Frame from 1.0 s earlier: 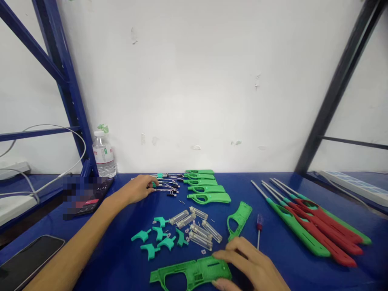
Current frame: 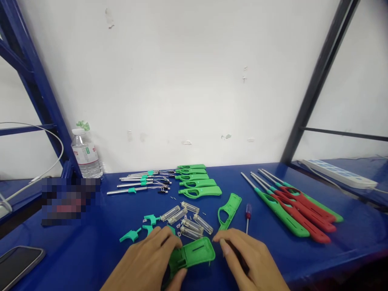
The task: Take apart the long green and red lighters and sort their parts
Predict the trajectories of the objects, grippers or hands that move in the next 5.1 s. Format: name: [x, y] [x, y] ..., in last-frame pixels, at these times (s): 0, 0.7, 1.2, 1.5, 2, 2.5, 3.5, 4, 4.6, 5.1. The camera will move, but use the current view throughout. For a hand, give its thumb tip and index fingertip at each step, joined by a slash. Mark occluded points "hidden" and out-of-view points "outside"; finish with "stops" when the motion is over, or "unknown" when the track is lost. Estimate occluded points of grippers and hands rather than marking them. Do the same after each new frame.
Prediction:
green lighter casing half with inner ribs: [187, 256] [160, 228] [155, 225] [156, 226] [170, 229] [178, 235] [181, 236] [185, 240] [186, 239] [202, 244]
green lighter casing cover half: [229, 212] [229, 212] [229, 212] [229, 212] [229, 212] [229, 212] [230, 205] [208, 240] [207, 242] [203, 247]
left hand: [174, 260]/[181, 245] [161, 238]/[157, 225] [156, 229]/[152, 219] [162, 226]/[157, 215] [163, 237]/[166, 225] [164, 252]/[168, 225] [162, 260]/[174, 228] [175, 260]/[173, 199] [180, 248]/[175, 197] [188, 233]/[188, 222]
right hand: [224, 242]/[213, 241] [210, 260]/[214, 266] [196, 217]/[197, 222] [189, 211]/[190, 217] [180, 233]/[174, 218] [200, 229]/[192, 221] [232, 209]/[218, 193] [206, 256]/[192, 225] [203, 269]/[187, 227] [200, 275]/[185, 228]

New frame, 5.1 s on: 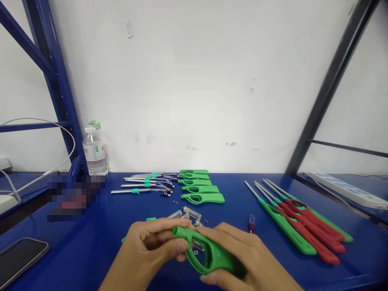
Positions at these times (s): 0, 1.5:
green lighter casing half with inner ribs: [205, 251] [209, 215]
green lighter casing cover half: [210, 253] [209, 212]
left hand: [192, 238]/[191, 227] [174, 213]/[176, 221]
right hand: [201, 284]/[188, 233] [215, 222]/[216, 212]

